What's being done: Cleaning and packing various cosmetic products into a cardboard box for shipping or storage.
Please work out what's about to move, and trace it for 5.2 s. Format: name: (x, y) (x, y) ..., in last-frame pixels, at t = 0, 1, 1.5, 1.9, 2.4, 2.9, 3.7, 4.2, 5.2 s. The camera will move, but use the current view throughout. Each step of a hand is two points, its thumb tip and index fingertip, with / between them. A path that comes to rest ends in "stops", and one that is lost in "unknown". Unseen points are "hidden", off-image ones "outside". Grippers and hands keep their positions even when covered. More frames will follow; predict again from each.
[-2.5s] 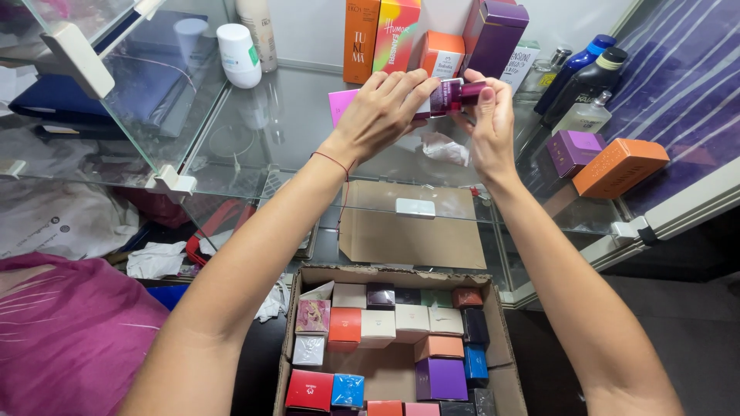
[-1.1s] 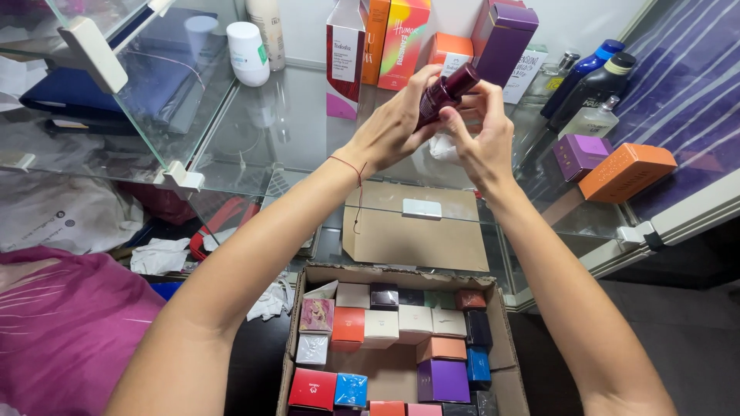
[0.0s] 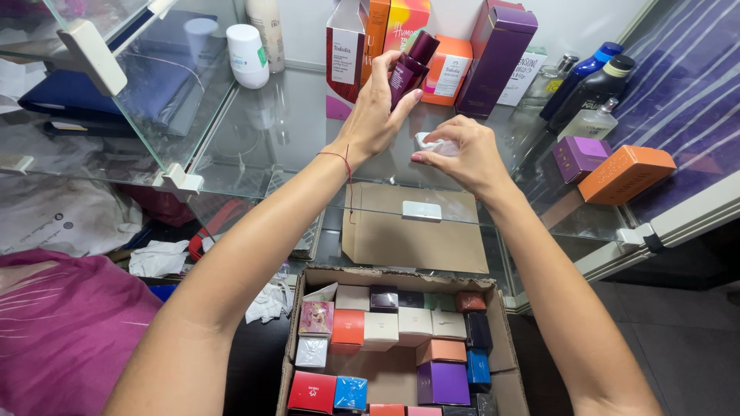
dark purple bottle: (408, 72) (414, 76) (415, 78) (427, 98) (438, 122) (434, 119) stops
crumpled white wipe: (435, 144) (429, 135) (428, 135) (478, 84) (454, 85) stops
left hand: (419, 92)/(403, 59) (420, 97)/(406, 60) (422, 98)/(410, 61) (431, 95)/(426, 76) (443, 100)/(454, 101) (457, 125)/(450, 106) (433, 94)/(452, 92) (448, 115)/(444, 100) (435, 83)/(446, 118)
right hand: (412, 159)/(424, 142) (438, 141)/(426, 131) (441, 140)/(427, 133) (494, 96)/(485, 85) (453, 99)/(452, 83) (455, 104)/(449, 94) stops

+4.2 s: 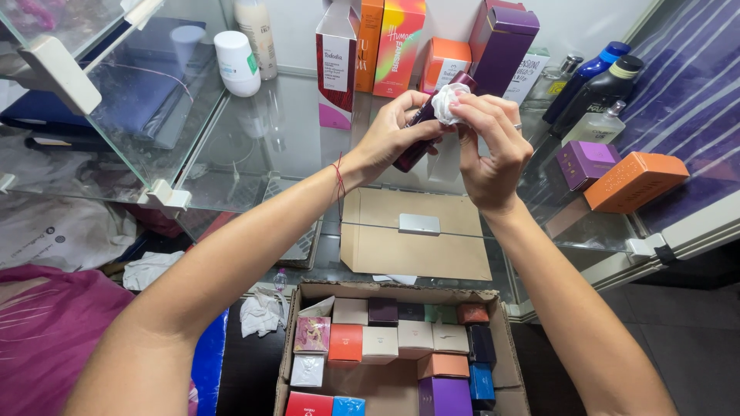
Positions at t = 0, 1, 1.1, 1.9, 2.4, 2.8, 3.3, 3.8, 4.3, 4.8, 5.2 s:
dark purple bottle: (428, 124) (428, 126) (427, 126) (429, 109) (420, 113) (430, 109) (439, 118) (435, 105) (417, 84) (440, 99) (437, 99)
crumpled white wipe: (450, 103) (453, 99) (453, 100) (400, 134) (430, 114) (408, 130) (478, 95) (461, 94) (442, 117) (440, 138) (457, 125)
left hand: (446, 124)/(442, 108) (433, 92)/(445, 127) (430, 91)/(446, 124) (420, 80)/(439, 104) (425, 83)/(438, 106) (415, 77)/(433, 112) (443, 104)/(454, 122) (427, 90)/(447, 107) (424, 90)/(429, 71) (451, 128)/(444, 83) (443, 124)/(442, 79)
right hand: (454, 112)/(451, 105) (458, 110)/(453, 101) (458, 110)/(455, 101) (413, 149)/(400, 142) (440, 129)/(431, 120) (420, 141)/(409, 140) (480, 98)/(476, 86) (461, 109)/(459, 89) (441, 126)/(435, 110) (444, 108)/(427, 116) (458, 114)/(459, 116)

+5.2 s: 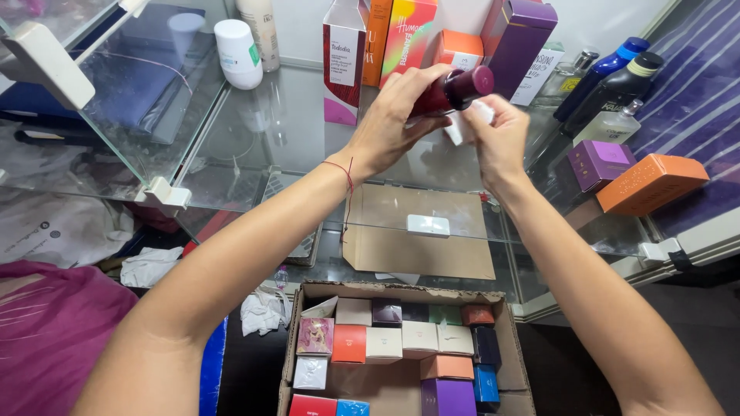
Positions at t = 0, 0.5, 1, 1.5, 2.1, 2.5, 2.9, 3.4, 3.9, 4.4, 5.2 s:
dark purple bottle: (445, 92) (436, 104) (424, 78) (460, 100) (461, 100) (463, 124) (520, 97) (519, 100) (507, 98) (456, 95) hidden
maroon and pink Tododia carton: (342, 62) (342, 62) (342, 62) (342, 62) (355, 51) (386, 76) (403, 87) (406, 102) (404, 102) (406, 104) (412, 101)
crumpled white wipe: (466, 120) (481, 82) (463, 101) (441, 141) stops
left hand: (450, 119)/(451, 72) (443, 129)/(443, 81) (433, 101)/(418, 56) (461, 138)/(438, 44) (381, 52)/(337, 9) (417, 78)/(427, 45) (430, 90)/(433, 80) (427, 104)/(448, 69) (453, 110)/(445, 63) (446, 112)/(454, 74) (437, 106)/(453, 75)
right hand: (465, 108)/(466, 111) (469, 99)/(485, 72) (469, 116)/(459, 89) (448, 108)/(478, 79) (438, 118)/(483, 82) (451, 159)/(491, 104) (512, 126)/(554, 81) (515, 126)/(551, 80) (506, 113)/(550, 79) (447, 105)/(505, 74) (470, 98)/(481, 88)

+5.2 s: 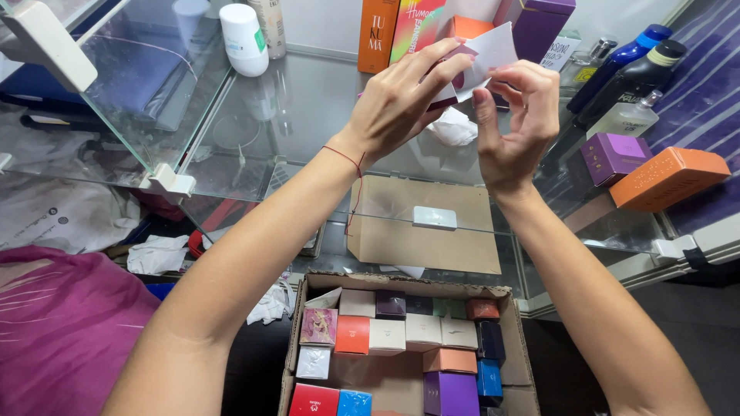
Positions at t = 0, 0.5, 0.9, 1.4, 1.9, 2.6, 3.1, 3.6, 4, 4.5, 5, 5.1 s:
maroon and pink Tododia carton: (422, 88) (427, 84) (425, 86) (426, 86) (428, 81) (411, 64) (439, 64) (448, 100) (446, 100) (440, 85) (442, 96) (437, 86)
crumpled white wipe: (452, 128) (452, 128) (452, 128) (452, 128) (452, 128) (440, 127) (457, 110) (479, 75) (486, 71) (477, 88) (451, 83) (430, 106)
left hand: (448, 94)/(465, 62) (450, 83)/(451, 69) (453, 89)/(453, 68) (458, 85)/(458, 48) (463, 86)/(464, 44) (436, 64)/(404, 13) (447, 101)/(430, 54) (461, 124)/(454, 71) (457, 123)/(453, 72) (455, 114)/(444, 61) (430, 74)/(456, 61) (419, 57)/(451, 68)
right hand: (483, 86)/(495, 75) (499, 90)/(517, 71) (475, 92)/(471, 77) (462, 97)/(457, 80) (469, 90)/(456, 74) (416, 130)/(435, 117) (463, 114)/(459, 115) (468, 106)/(480, 59) (493, 87)/(489, 68) (464, 108)/(483, 81) (475, 110)/(438, 77) (457, 121)/(417, 95)

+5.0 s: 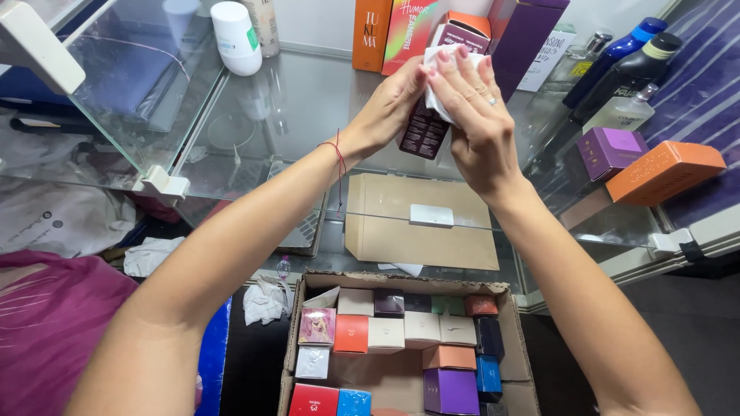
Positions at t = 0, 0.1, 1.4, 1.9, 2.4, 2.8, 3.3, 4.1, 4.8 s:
maroon and pink Tododia carton: (437, 92) (432, 82) (424, 73) (435, 80) (444, 81) (432, 55) (445, 56) (345, 29) (368, 34)
crumpled white wipe: (445, 79) (425, 103) (469, 79) (442, 90) (489, 77) (450, 114) (448, 123) (430, 130) (430, 131)
left hand: (425, 70)/(451, 56) (413, 52)/(446, 63) (419, 49)/(447, 58) (420, 53)/(457, 90) (458, 93)/(457, 55) (451, 69)/(427, 45) (459, 86)/(438, 21) (384, 32)/(331, 8) (404, 57)/(349, 18)
right hand: (471, 106)/(433, 73) (453, 117)/(412, 92) (489, 101)/(475, 62) (457, 100)/(437, 67) (481, 84)/(483, 38) (457, 81)/(432, 74) (442, 97)/(429, 97) (419, 118)/(421, 132) (417, 120)/(423, 137)

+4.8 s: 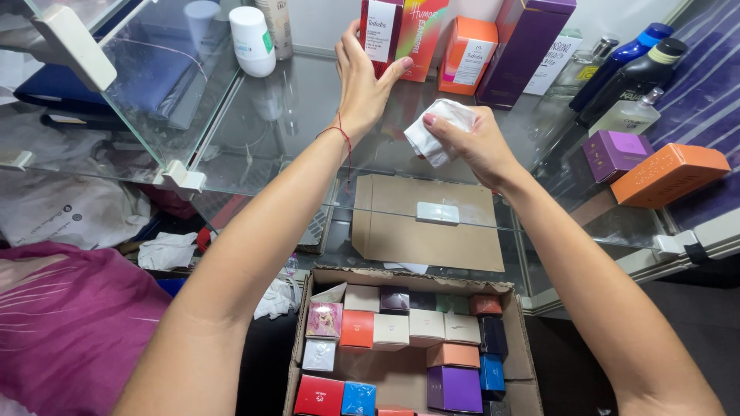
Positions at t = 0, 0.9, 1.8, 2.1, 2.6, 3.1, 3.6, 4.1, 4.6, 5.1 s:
crumpled white wipe: (436, 131) (435, 129) (436, 129) (439, 125) (462, 121) (458, 141) stops
light blue carton: (358, 399) (358, 399) (358, 399) (358, 399) (358, 399) (358, 399) (358, 399) (363, 374) (469, 167) (429, 68)
left hand: (412, 59)/(359, 22) (415, 63)/(375, 30) (416, 62)/(381, 46) (415, 61)/(348, 26) (409, 65)/(356, 21) (416, 96)/(395, 53) (413, 105)/(410, 105) (413, 106)/(411, 108) (408, 84)/(443, 118) (431, 96)/(419, 65)
right hand: (424, 119)/(429, 136) (425, 118)/(427, 134) (425, 117)/(426, 134) (427, 112)/(424, 130) (456, 119)/(448, 100) (446, 143)/(470, 115) (461, 194)/(481, 159) (355, 397)/(348, 353) (512, 110)/(512, 97) (477, 68)/(468, 47)

